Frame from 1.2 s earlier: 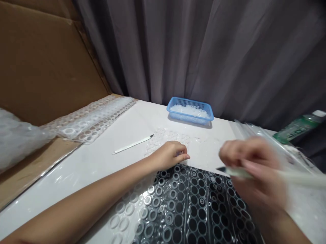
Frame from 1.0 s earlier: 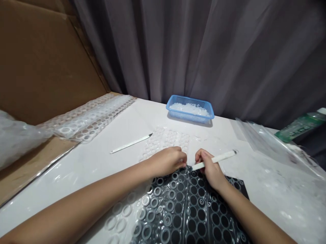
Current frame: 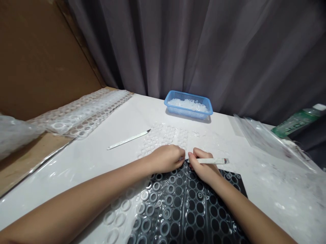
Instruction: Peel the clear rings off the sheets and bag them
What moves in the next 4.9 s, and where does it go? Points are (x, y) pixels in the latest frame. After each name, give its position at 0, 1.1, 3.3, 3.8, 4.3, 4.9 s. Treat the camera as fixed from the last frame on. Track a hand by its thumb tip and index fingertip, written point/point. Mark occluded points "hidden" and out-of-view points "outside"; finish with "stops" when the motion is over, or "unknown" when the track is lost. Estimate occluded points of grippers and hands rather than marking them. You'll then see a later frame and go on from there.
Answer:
white pen-style craft knife: (208, 161) (207, 154) (210, 147) (205, 147) (206, 145) (200, 142)
right hand: (189, 153)/(196, 164) (189, 148)/(196, 157) (191, 143)/(197, 151) (187, 144)/(193, 150) (190, 146)/(195, 150) (189, 144)/(193, 146)

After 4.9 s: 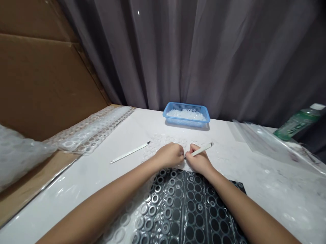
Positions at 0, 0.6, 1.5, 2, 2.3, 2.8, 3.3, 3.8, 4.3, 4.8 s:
white pen-style craft knife: (199, 150) (205, 150) (224, 175) (224, 176) (223, 175) (223, 176) (222, 172) (209, 148) (207, 151) (210, 149)
left hand: (181, 155)/(181, 158) (189, 147)/(181, 146) (192, 154)/(181, 150) (192, 154)/(181, 151) (192, 156)/(180, 150) (190, 155)/(180, 150) (188, 161)/(179, 152) (182, 140)/(175, 145) (183, 153)/(185, 153) (185, 157)/(188, 156)
right hand: (188, 153)/(192, 156) (189, 147)/(195, 152) (189, 158)/(191, 158) (188, 158)/(189, 157) (187, 159)/(188, 155) (187, 159)/(189, 157) (185, 163)/(187, 160) (191, 145)/(198, 150) (191, 143)/(195, 148) (194, 142)/(197, 147)

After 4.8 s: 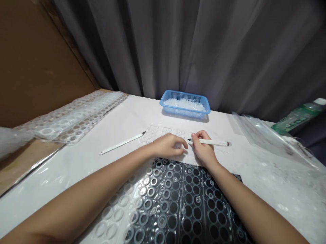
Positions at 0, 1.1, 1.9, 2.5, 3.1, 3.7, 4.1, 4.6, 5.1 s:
white pen-style craft knife: (209, 142) (204, 131) (200, 132) (201, 132) (199, 134) (202, 133) (199, 132) stops
handful of clear rings: hidden (167, 127) (174, 133) (179, 137) (174, 130) (169, 122) hidden hidden hidden
left hand: (182, 149)/(185, 149) (175, 128)/(171, 133) (179, 140)/(179, 142) (180, 139)/(181, 139) (181, 137)/(181, 139) (180, 122)/(174, 128) (180, 133)/(181, 134) (177, 125)/(176, 128) (181, 132)/(180, 132)
right hand: (193, 134)/(195, 140) (189, 132)/(193, 136) (187, 135)/(191, 138) (188, 134)/(192, 137) (186, 137)/(191, 140) (187, 130)/(192, 135) (186, 131)/(190, 136) (187, 132)/(191, 136) (184, 128)/(189, 133)

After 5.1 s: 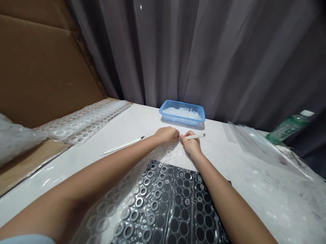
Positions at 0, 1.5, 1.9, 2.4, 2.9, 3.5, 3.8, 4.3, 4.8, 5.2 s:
white pen-style craft knife: (193, 137) (189, 138) (189, 137) (189, 137) (190, 137) (191, 142) (194, 142) (200, 138) (199, 137) (191, 138)
blue plastic basket: (182, 114) (182, 114) (182, 114) (182, 114) (178, 112) (146, 113) (156, 111) (166, 114) (170, 112) (180, 112)
left hand: (178, 138)/(177, 138) (177, 94)/(174, 99) (179, 102)/(175, 95) (184, 111)/(185, 106) (161, 109)/(159, 109) (135, 115)/(137, 118) (166, 116)/(167, 119) (167, 121)/(169, 117) (159, 120)/(157, 121) (192, 126)/(191, 125)
right hand: (180, 134)/(185, 139) (180, 132)/(182, 138) (180, 133)/(182, 138) (180, 133)/(182, 138) (180, 134)/(182, 138) (180, 138)/(183, 144) (181, 137)/(184, 143) (186, 135)/(188, 139) (186, 135)/(188, 138) (180, 141)/(184, 144)

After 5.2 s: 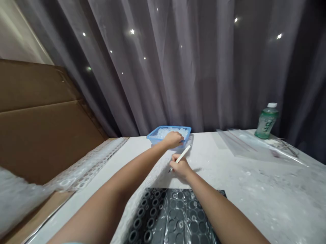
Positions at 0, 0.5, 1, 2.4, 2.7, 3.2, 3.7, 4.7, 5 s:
white pen-style craft knife: (180, 157) (187, 152) (186, 152) (182, 161) (181, 162) (183, 163) (179, 165) stops
handful of clear rings: hidden hidden hidden hidden hidden (154, 155) (157, 159) (164, 167) (164, 168)
left hand: (182, 145)/(181, 144) (168, 143)/(168, 141) (171, 142)/(173, 139) (157, 152)/(159, 155) (165, 165)/(167, 165) (160, 154)/(161, 159) (166, 168)/(167, 169) (164, 164)/(162, 168) (163, 162)/(162, 164)
right hand: (172, 163)/(175, 164) (177, 151)/(181, 154) (174, 151)/(178, 156) (173, 162)/(171, 163) (172, 164)/(171, 164) (173, 165)/(171, 166) (171, 166)/(171, 169) (172, 170)/(173, 173) (172, 171)/(172, 172)

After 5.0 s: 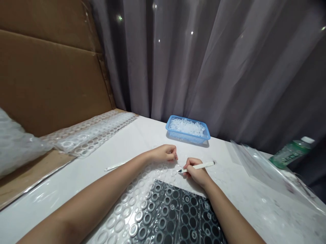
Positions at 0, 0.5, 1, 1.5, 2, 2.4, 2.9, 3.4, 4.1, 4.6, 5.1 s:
white pen-style craft knife: (197, 167) (195, 168) (194, 171) (194, 172) (194, 174) (193, 175) (192, 176) (193, 177) (191, 179) (200, 192) (199, 202)
handful of clear rings: (179, 163) (178, 166) hidden hidden hidden (176, 176) (175, 179) (175, 181) hidden hidden (154, 171)
left hand: (179, 155)/(175, 157) (179, 167)/(175, 167) (172, 173)/(177, 171) (174, 171)/(170, 174) (174, 186)/(175, 185) (174, 176)/(171, 179) (172, 195)/(174, 192) (174, 184)/(171, 187) (168, 189)/(172, 187) (167, 183)/(166, 181) (160, 176)/(159, 177)
right hand: (186, 168)/(185, 170) (185, 170)/(184, 172) (183, 174)/(183, 176) (183, 175)/(183, 178) (182, 181)/(182, 183) (182, 181)/(184, 185) (181, 185)/(180, 187) (179, 187)/(180, 189) (180, 191)/(178, 193) (182, 195)/(181, 192) (178, 191)/(177, 189)

